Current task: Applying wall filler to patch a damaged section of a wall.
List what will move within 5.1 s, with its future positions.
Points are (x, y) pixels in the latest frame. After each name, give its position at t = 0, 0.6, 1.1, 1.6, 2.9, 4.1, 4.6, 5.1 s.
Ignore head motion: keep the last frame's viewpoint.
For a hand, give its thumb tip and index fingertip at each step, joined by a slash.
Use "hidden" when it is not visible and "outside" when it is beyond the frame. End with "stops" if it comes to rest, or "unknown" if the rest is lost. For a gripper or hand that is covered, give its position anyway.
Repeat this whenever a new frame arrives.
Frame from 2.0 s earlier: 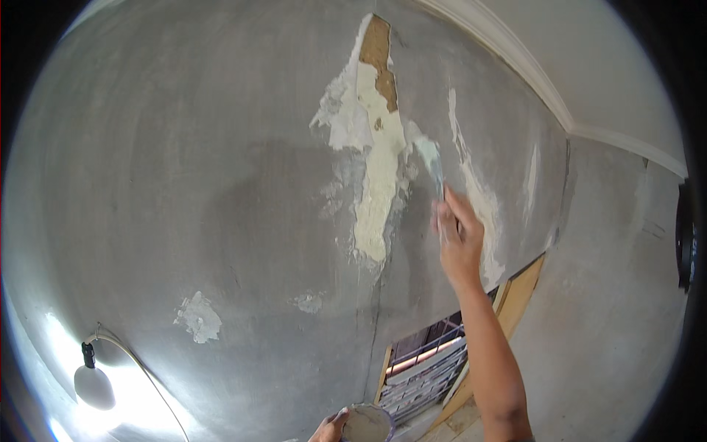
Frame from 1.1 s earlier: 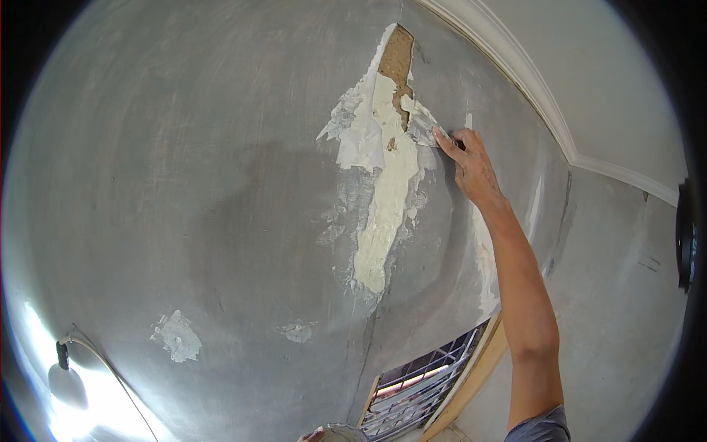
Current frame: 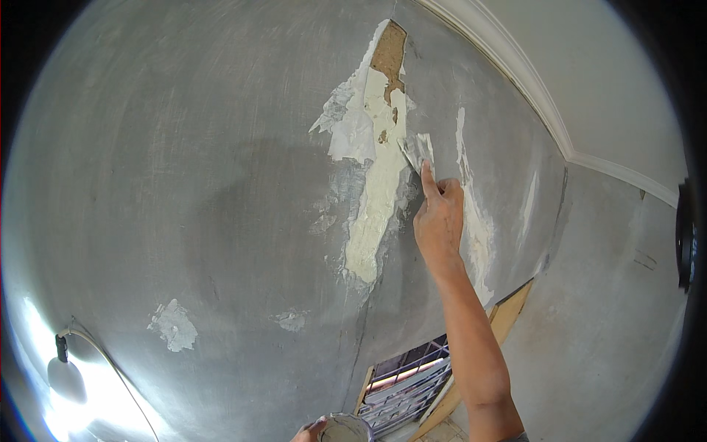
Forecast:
putty knife with wooden handle: (425, 167) (434, 187) (393, 378) (366, 437) outside (362, 436) (349, 437) outside
small purple tub of wall filler: (344, 430) outside (333, 424) (327, 441) (332, 441) outside outside outside
left hand: (322, 419)/(332, 425) (320, 424)/(330, 431) (299, 404)/(320, 408) (301, 414)/(318, 421) (287, 429)/(320, 428) (306, 433)/(342, 437) (316, 435)/outside (319, 435)/outside
right hand: (434, 202)/(425, 166) (439, 221)/(433, 185) (401, 389)/(405, 372) outside/(372, 436) outside/(376, 440) (368, 439)/(371, 438) (358, 440)/(361, 437) outside

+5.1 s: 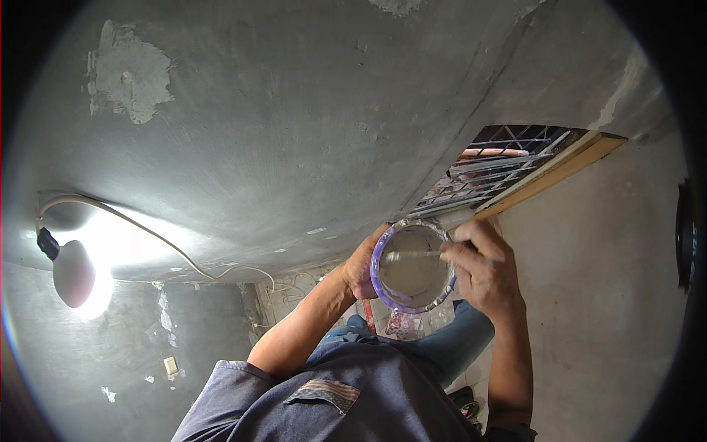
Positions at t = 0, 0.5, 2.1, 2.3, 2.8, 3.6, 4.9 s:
putty knife with wooden handle: (435, 254) (420, 261) (447, 249) (440, 237) (450, 252) (452, 242) (449, 254)
small purple tub of wall filler: (413, 266) (406, 260) (416, 249) (420, 251) (421, 248) (423, 253) (421, 244)
left hand: (392, 220)/(424, 240) (390, 212)/(418, 230) (404, 210)/(431, 225) (409, 211)/(434, 225) (411, 210)/(433, 223) (419, 215)/(438, 226) (411, 205)/(431, 216)
right hand: (454, 257)/(451, 252) (440, 261)/(431, 254) (460, 257)/(456, 243) (454, 250)/(450, 235) (467, 264)/(461, 248) (471, 258)/(467, 240) (471, 266)/(463, 253)

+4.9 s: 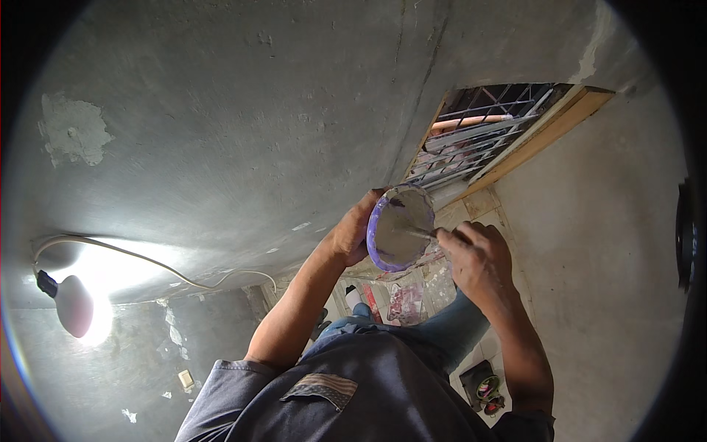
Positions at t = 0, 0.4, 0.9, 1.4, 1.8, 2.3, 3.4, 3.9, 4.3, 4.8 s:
putty knife with wooden handle: (430, 234) (439, 232) (419, 249) (413, 255) (457, 176) hidden hidden hidden hidden (409, 144)
small purple tub of wall filler: (400, 228) (406, 229) (406, 225) (393, 229) (396, 207) (392, 201) (382, 209) (378, 209) (379, 184) (364, 165)
left hand: (382, 188)/(408, 196) (390, 192)/(413, 198) (390, 194)/(406, 197) (376, 197)/(400, 203) (368, 177)/(411, 176) (361, 170)/(409, 171) (344, 177)/(400, 175) (343, 180)/(396, 177) (336, 155)/(392, 148) (312, 136)/(378, 124)
right hand: (456, 244)/(445, 232) (453, 243)/(453, 240) (423, 257)/(425, 266) (423, 256)/(419, 264) (473, 181)/(452, 185) unknown

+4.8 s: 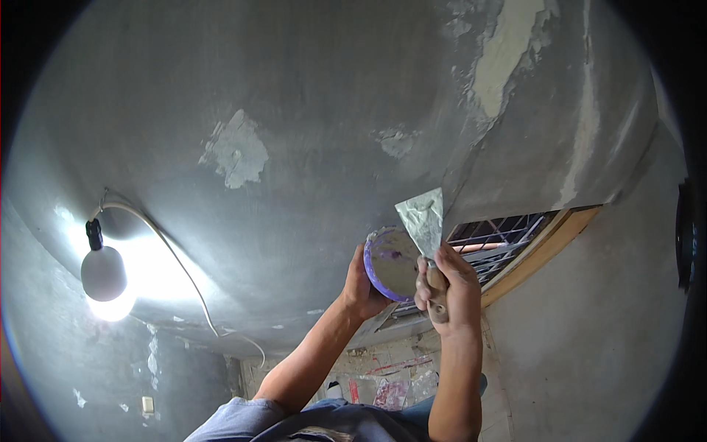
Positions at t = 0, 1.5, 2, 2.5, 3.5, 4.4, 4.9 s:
putty knife with wooden handle: (430, 252) outside outside hidden outside (499, 55) (454, 148)
small purple tub of wall filler: (394, 264) (368, 268) (361, 269) (363, 275) (373, 275) (384, 276) (387, 275)
left hand: (366, 238)/(408, 239) (336, 248)/(377, 244) (331, 246)/(371, 243) (336, 255)/(371, 250) (345, 253)/(383, 250) (351, 252)/(392, 250) (354, 250)/(395, 249)
right hand: (441, 248)/(426, 240) outside outside unknown

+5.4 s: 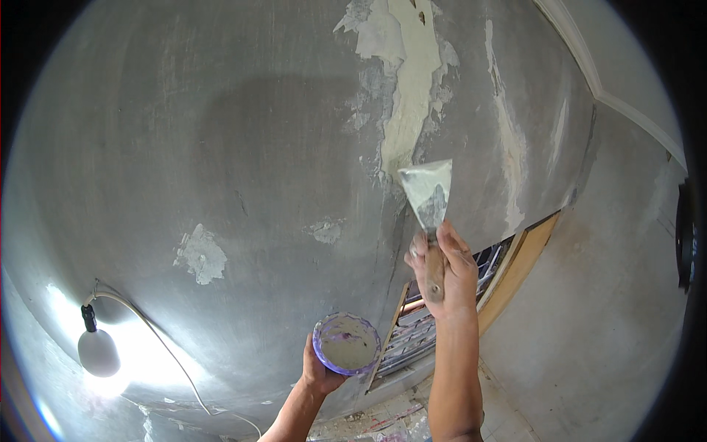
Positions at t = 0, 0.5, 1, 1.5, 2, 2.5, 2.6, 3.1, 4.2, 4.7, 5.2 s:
putty knife with wooden handle: (431, 227) (407, 136) (410, 162) (393, 204) (403, 163) (399, 146) (400, 194) (428, 147) (405, 351) (386, 369) (378, 385)
small purple tub of wall filler: (347, 344) (335, 344) (335, 342) (340, 343) (345, 345) (348, 345) (345, 345) (350, 346) (354, 350) (364, 358) (364, 361)
left hand: (313, 329)/(349, 320) (302, 329)/(339, 322) (305, 328)/(340, 320) (309, 329)/(344, 322) (316, 331)/(350, 323) (315, 329)/(353, 322) (313, 330)/(351, 323) (319, 331)/(353, 323) (316, 333)/(354, 327) (332, 344)/(360, 335) (329, 352)/(354, 341)
right hand: (441, 225)/(423, 207) (395, 165)/(415, 142) (398, 201)/(417, 165) (396, 232)/(403, 201) (407, 194)/(411, 166) (417, 185)/(405, 152) (417, 224)/(405, 193) (435, 183)/(432, 151) (418, 359)/(404, 344) (404, 379)/(396, 369) (392, 392)/(389, 384)

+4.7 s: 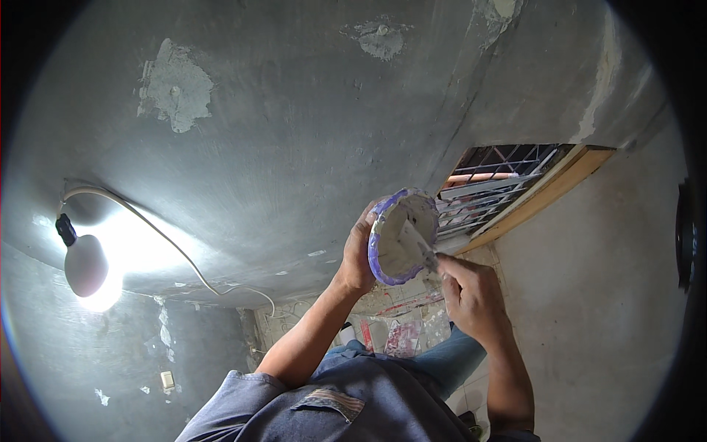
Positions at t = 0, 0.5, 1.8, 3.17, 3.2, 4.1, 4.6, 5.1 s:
putty knife with wooden handle: (429, 257) (416, 278) (438, 267) (438, 260) (436, 258) (416, 287) (479, 212) hidden
small purple tub of wall filler: (402, 236) (400, 239) (412, 254) (404, 257) (405, 255) (407, 252) (417, 227) (420, 219)
left hand: (364, 212)/(400, 203) (359, 222)/(390, 210) (394, 219)/(427, 231) (385, 233)/(410, 237) (386, 232)/(411, 235) (394, 240)/(404, 222) (383, 205)/(418, 201) (382, 192)/(425, 190)
right hand: (448, 276)/(441, 260) (431, 291)/(430, 280) (462, 295)/(448, 273) (448, 273)/(443, 264) (447, 273)/(443, 262) (423, 282)/(411, 287) (492, 215)/(472, 208) unknown

